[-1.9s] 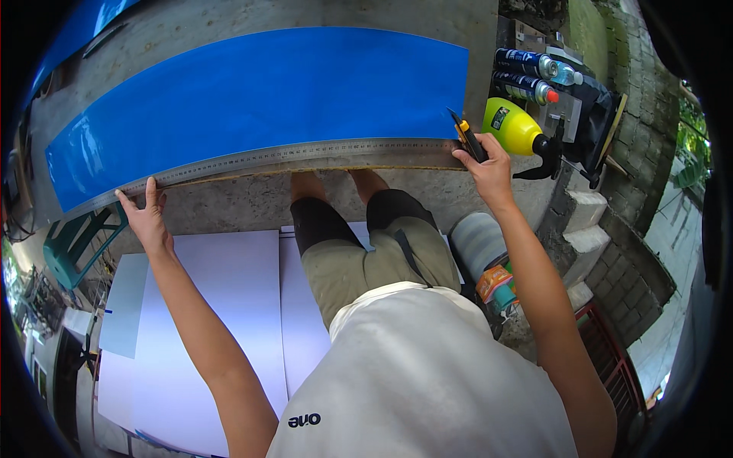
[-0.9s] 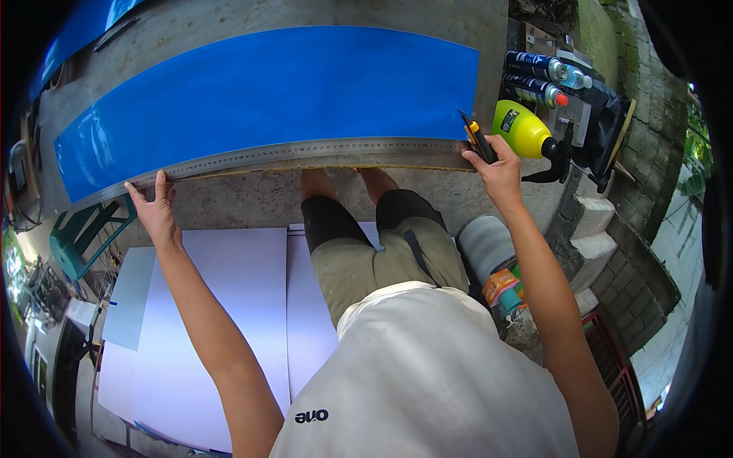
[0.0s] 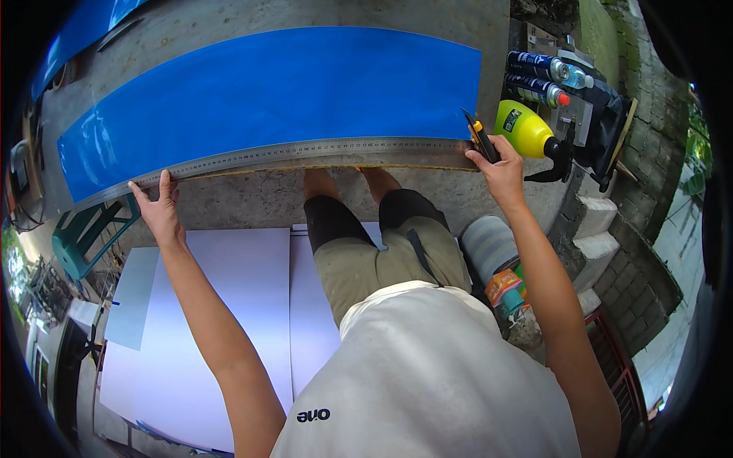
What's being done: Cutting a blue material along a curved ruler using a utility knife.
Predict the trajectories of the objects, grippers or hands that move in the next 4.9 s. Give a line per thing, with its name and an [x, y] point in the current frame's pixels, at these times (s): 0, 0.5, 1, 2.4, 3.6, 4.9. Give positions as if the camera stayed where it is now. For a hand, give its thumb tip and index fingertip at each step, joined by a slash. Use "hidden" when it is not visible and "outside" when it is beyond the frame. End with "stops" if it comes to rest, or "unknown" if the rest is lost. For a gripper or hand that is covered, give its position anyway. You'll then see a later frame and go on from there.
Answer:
long steel ruler: [287, 150] [289, 151] [286, 149] [235, 156] [233, 153] [222, 155]
black and yellow utility knife: [482, 137] [482, 137] [482, 134] [494, 136] [502, 136] [503, 137]
left hand: [165, 172]/[134, 180] [167, 172]/[136, 181] [167, 170]/[135, 178] [131, 183]/[127, 194] [134, 171]/[125, 186] [134, 177]/[109, 201]

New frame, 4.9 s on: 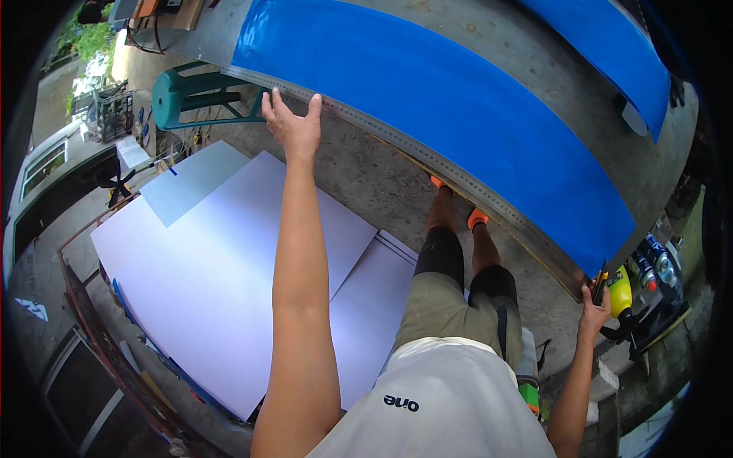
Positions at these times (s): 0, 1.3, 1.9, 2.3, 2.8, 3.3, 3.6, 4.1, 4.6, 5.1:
long steel ruler: [418, 149] [406, 113] [447, 119] stops
black and yellow utility knife: [600, 284] [343, 79] [268, 68] [268, 68] [266, 69] [278, 73] [288, 75] stops
left hand: [316, 95]/[267, 92] [328, 91]/[276, 74] [311, 90]/[281, 75] [313, 91]/[279, 76] stops
right hand: [586, 288]/[594, 282] [370, 100]/[343, 64] [287, 73]/[268, 59] [285, 72]/[269, 59] [282, 74]/[265, 61] [300, 82]/[279, 63] [307, 89]/[289, 67] stops

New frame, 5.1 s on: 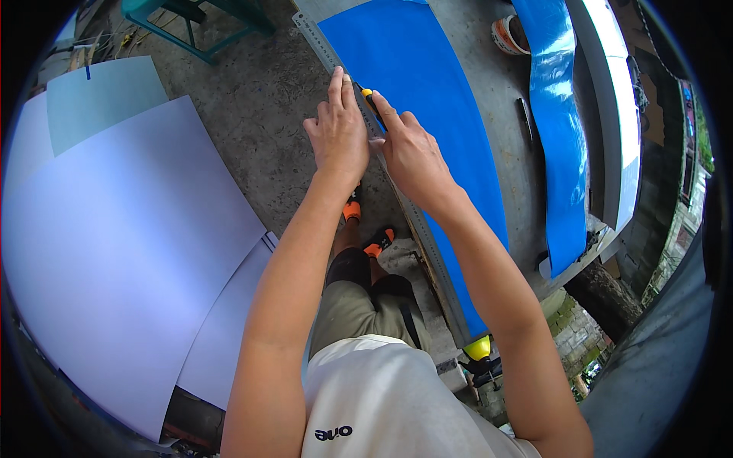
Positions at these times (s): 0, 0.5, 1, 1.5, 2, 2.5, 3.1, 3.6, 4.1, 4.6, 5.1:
black and yellow utility knife: [373, 105] [365, 89] [364, 90] [377, 113] [389, 133] [393, 142] [399, 157] [418, 194] [421, 203] [422, 206] [440, 250]
left hand: [362, 129]/[342, 77] [354, 122]/[343, 78] [360, 131]/[342, 77] [377, 138]/[343, 76] [381, 141]/[341, 75] [378, 141]/[343, 85] [388, 169]/[355, 105] [385, 166]/[356, 110] [399, 192]/[380, 153] [410, 218]/[390, 174] [413, 218]/[395, 181]
right hand: [383, 138]/[380, 97] [384, 126]/[375, 81] [383, 126]/[374, 82] [393, 145]/[385, 104] [406, 167]/[396, 126] [412, 179]/[401, 135] [415, 189]/[407, 149] [431, 225]/[425, 188] [431, 233]/[427, 197] [431, 237]/[430, 202] [447, 281]/[447, 248]

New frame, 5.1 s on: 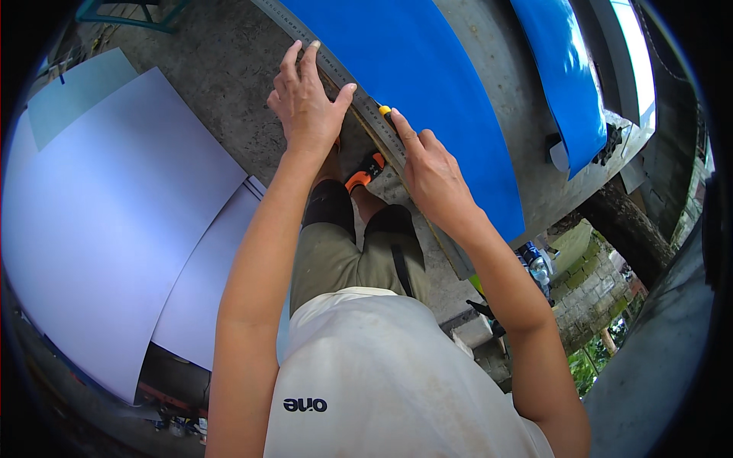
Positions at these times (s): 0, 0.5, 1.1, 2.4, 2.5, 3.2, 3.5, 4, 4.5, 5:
black and yellow utility knife: [392, 120] [387, 116] [431, 179] [452, 219] [452, 219] [461, 234] [469, 249] [473, 259] [477, 266] [476, 267]
left hand: [352, 90]/[311, 47] [386, 143]/[354, 92] [386, 137]/[348, 88] [417, 199]/[416, 173] [421, 223]/[432, 204] [415, 234]/[436, 215] [414, 234]/[435, 214] stops
right hand: [413, 165]/[399, 114] [409, 159]/[396, 111] [445, 215]/[437, 174] [460, 247]/[458, 215] [459, 246]/[458, 214] [467, 258]/[466, 230] [476, 270]/[473, 245] [481, 278]/[477, 255] [485, 283]/[481, 262] [484, 284]/[483, 262]

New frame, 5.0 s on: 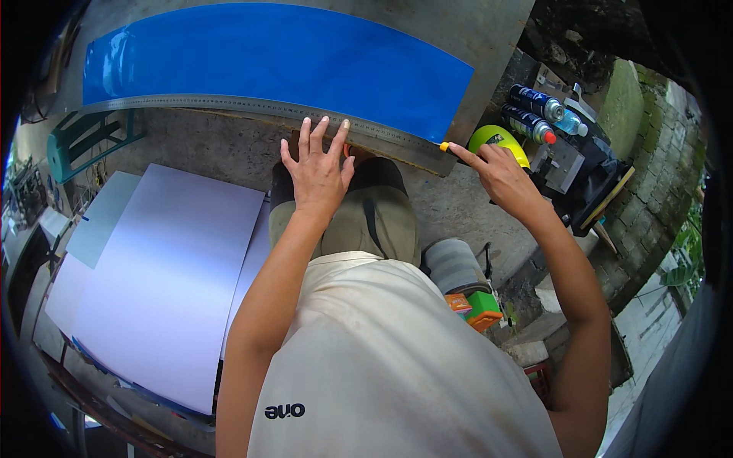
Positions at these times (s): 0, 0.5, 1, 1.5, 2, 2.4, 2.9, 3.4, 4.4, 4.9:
long steel ruler: [244, 104] [244, 104] [271, 110] [277, 113] [279, 115] [275, 114] [267, 111] [262, 111] [239, 98] [236, 79]
left hand: [348, 159]/[346, 125] [232, 120]/[218, 125] [209, 92]/[205, 100] [208, 95]/[203, 101] [203, 101]/[199, 108] [204, 101]/[199, 107] [207, 103]/[204, 109] [206, 105]/[207, 109] [185, 91]/[190, 98] [178, 87]/[166, 88]
right hand: [485, 169]/[456, 141] [439, 160]/[451, 142] [438, 161]/[450, 149] [440, 163]/[450, 152] [439, 164]/[451, 152] [439, 164]/[453, 152] [443, 164]/[457, 156] [446, 166]/[459, 156] stops

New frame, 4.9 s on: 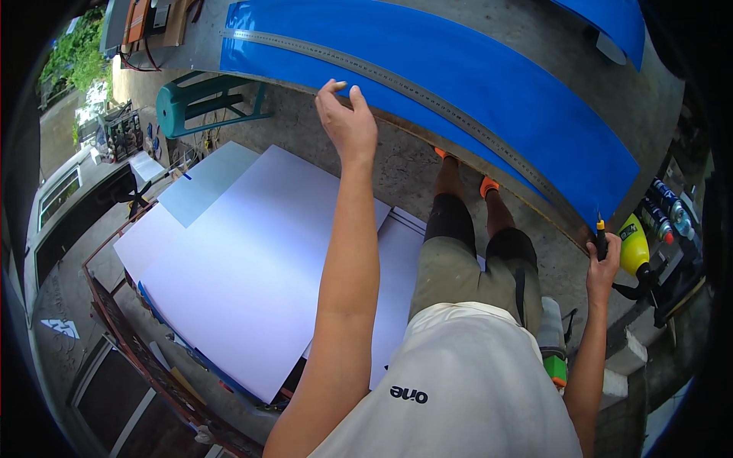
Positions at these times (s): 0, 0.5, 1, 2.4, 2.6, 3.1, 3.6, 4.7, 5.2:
long steel ruler: [429, 101] [440, 96] [435, 92] [466, 112] [468, 139] [473, 153] [475, 153] [473, 151] [443, 133]
black and yellow utility knife: [601, 237] [603, 238] [605, 236] [622, 247] [604, 229] [587, 237] [591, 238] [594, 238] [599, 240]
left hand: [361, 87]/[344, 82] [346, 88]/[317, 64] [382, 84]/[382, 80] [359, 56]/[357, 53] [346, 86]/[335, 85] [343, 99]/[337, 99] [350, 96]/[343, 104] [385, 116]/[345, 89] [356, 100]/[337, 77]
right hand: [593, 244]/[604, 239] [595, 243]/[606, 238] [599, 241]/[606, 238] [607, 250]/[613, 245] [594, 235]/[599, 232] [580, 244]/[594, 236] [583, 243]/[594, 237] stops

